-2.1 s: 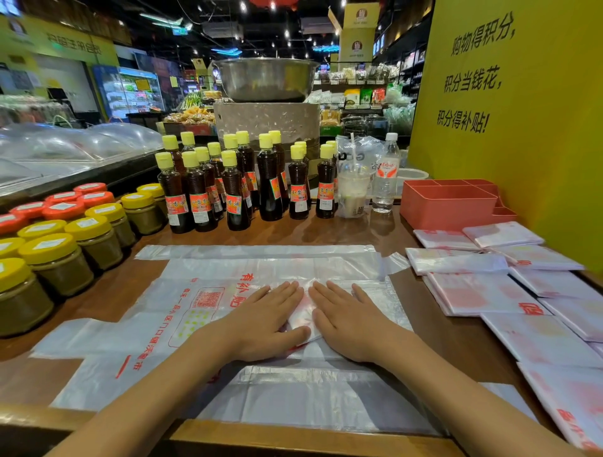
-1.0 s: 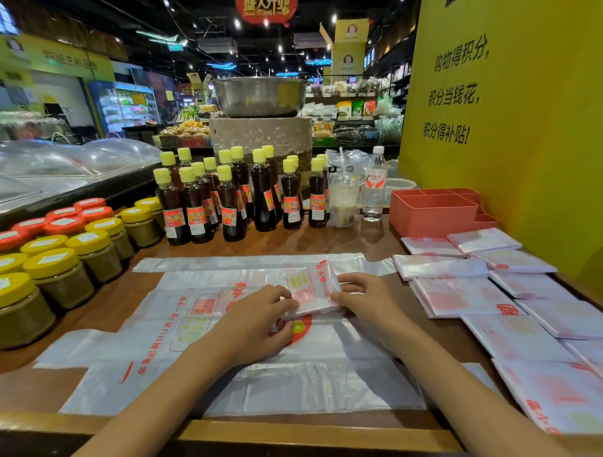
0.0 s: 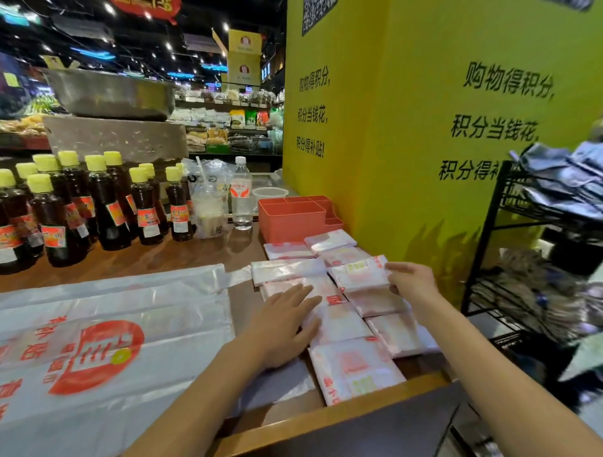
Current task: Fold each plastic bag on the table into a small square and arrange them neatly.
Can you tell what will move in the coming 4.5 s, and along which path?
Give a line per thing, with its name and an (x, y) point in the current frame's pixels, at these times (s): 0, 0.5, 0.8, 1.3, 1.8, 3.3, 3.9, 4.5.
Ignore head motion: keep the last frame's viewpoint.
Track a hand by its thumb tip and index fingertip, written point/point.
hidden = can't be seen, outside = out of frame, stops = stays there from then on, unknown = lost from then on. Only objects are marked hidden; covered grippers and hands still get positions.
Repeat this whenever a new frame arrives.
white plastic bag with red print: (361, 274) (358, 275) (357, 275) (349, 277) stops
white plastic bag with red print: (85, 358) (85, 358) (85, 358) (113, 350) (115, 344) (131, 346) (120, 348) (121, 345)
left hand: (319, 319)/(321, 294) (314, 317)/(319, 297) (307, 313)/(309, 292) (63, 386)/(71, 339) outside/(8, 388) outside (18, 386)/(38, 346) outside
right hand: (394, 284)/(384, 270) (369, 280)/(363, 278) (347, 282)/(346, 266) (85, 449)/(100, 383) (118, 381)/(125, 354) (153, 353)/(142, 347) (71, 373)/(70, 348) (114, 378)/(133, 330)

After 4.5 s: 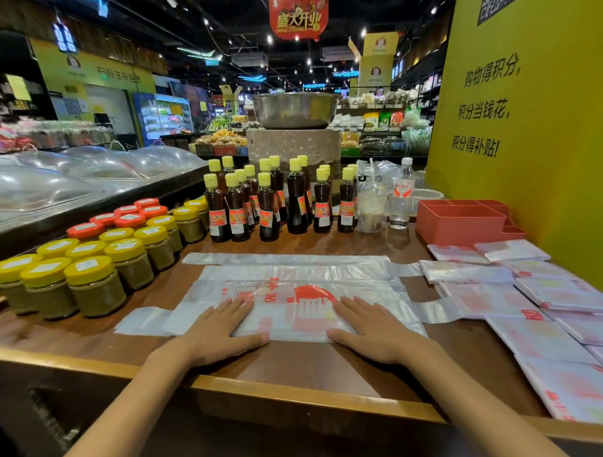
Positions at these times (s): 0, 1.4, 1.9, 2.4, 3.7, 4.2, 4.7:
left hand: (266, 337)/(253, 298) (235, 314)/(236, 317) (264, 303)/(269, 280) (266, 313)/(261, 291) (253, 323)/(258, 300) (242, 288)/(248, 277) (277, 305)/(276, 288)
right hand: (331, 329)/(334, 297) (361, 313)/(351, 306) (314, 298)/(312, 283) (311, 314)/(315, 291) (333, 316)/(331, 308) (360, 300)/(345, 293) (298, 312)/(295, 295)

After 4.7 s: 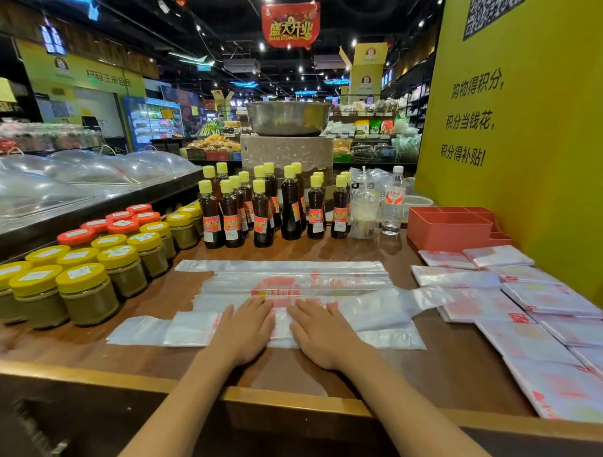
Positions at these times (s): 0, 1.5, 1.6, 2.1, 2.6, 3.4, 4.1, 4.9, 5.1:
white plastic bag with red print: (283, 322) (302, 311) (302, 308) (331, 318) (329, 319) (323, 292) (341, 298) stops
left hand: (273, 312)/(272, 295) (255, 318)/(226, 289) (260, 306)/(235, 288) (317, 290)/(322, 276) (315, 331)/(327, 310) (306, 312)/(310, 291) (321, 327)/(328, 309) (337, 341)/(342, 323) (341, 348)/(342, 330)
right hand: (295, 318)/(291, 301) (356, 309)/(350, 302) (357, 309)/(352, 310) (353, 316)/(341, 320) (348, 323)/(333, 313) (337, 310)/(335, 313) (338, 318)/(322, 304) (350, 308)/(338, 298) (355, 307)/(347, 280)

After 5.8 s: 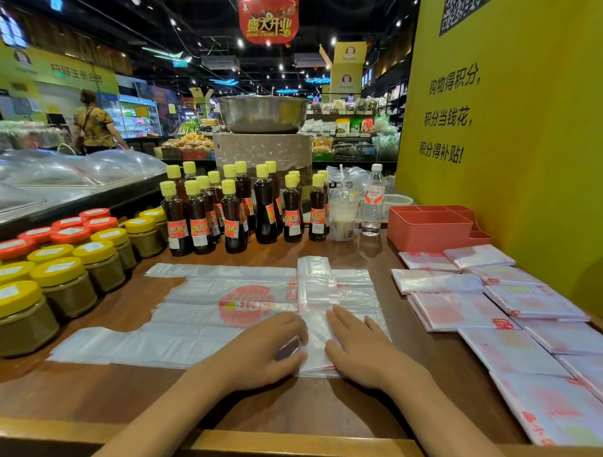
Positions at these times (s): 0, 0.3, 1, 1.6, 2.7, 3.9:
white plastic bag with red print: (318, 311) (317, 312) (318, 320) (318, 317) (307, 310) (323, 330)
left hand: (310, 352)/(310, 340) (317, 352)/(319, 307) (321, 357)/(316, 309) (318, 358)/(320, 315) (305, 318)/(298, 283) (316, 341)/(323, 306)
right hand: (328, 338)/(326, 306) (326, 338)/(324, 306) (344, 313)/(332, 294) (334, 323)/(320, 315) (330, 315)/(328, 291) (333, 330)/(326, 301)

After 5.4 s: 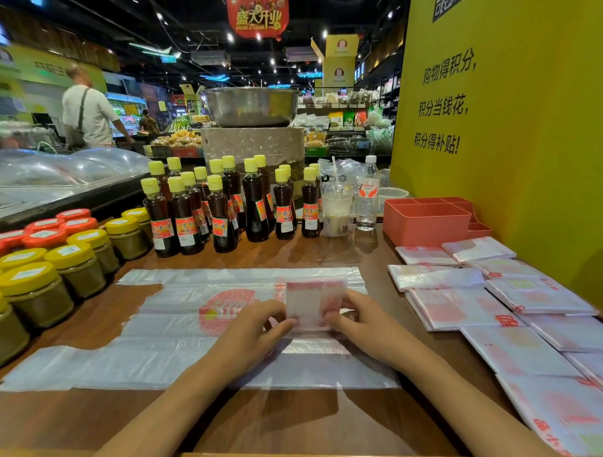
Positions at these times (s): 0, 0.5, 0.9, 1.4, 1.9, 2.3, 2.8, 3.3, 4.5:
white plastic bag with red print: (314, 304) (313, 308) (315, 319) (311, 330) (309, 324) (327, 311) (346, 299) (501, 312) (566, 327)
left hand: (296, 318)/(298, 321) (301, 318)/(292, 334) (308, 329)/(303, 291) (305, 338)/(306, 303) (304, 334)/(281, 328) (307, 340)/(303, 330) (308, 348)/(316, 311) (426, 361)/(420, 326) (356, 370)/(342, 320)
right hand: (325, 311)/(316, 301) (325, 305)/(323, 292) (325, 320)/(325, 276) (322, 331)/(315, 305) (330, 316)/(330, 311) (338, 307)/(337, 290) (361, 297)/(374, 270) (548, 305)/(541, 284) (393, 348)/(385, 302)

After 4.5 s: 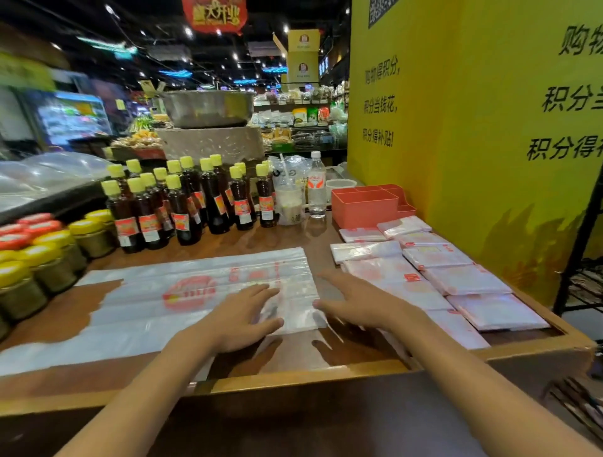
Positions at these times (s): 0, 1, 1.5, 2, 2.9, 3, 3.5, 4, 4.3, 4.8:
white plastic bag with red print: (187, 298) (198, 296) (196, 298) (198, 309) (201, 311) (203, 306) (215, 309) (217, 316) (214, 316) (219, 317)
left hand: (287, 319)/(281, 286) (181, 317)/(191, 312) (169, 321)/(176, 318) (176, 313)/(176, 310) (156, 304)/(159, 301) (160, 297)/(160, 292) (199, 306)/(206, 287) (205, 324)/(201, 294) (207, 323)/(192, 297) (208, 324)/(213, 303)
right hand: (313, 299)/(312, 268) (242, 312)/(248, 297) (239, 313)/(243, 302) (256, 295)/(254, 301) (264, 279)/(258, 268) (271, 273)/(261, 260) (241, 308)/(238, 287) (249, 309)/(256, 287) (276, 297)/(289, 279) (256, 308)/(254, 304)

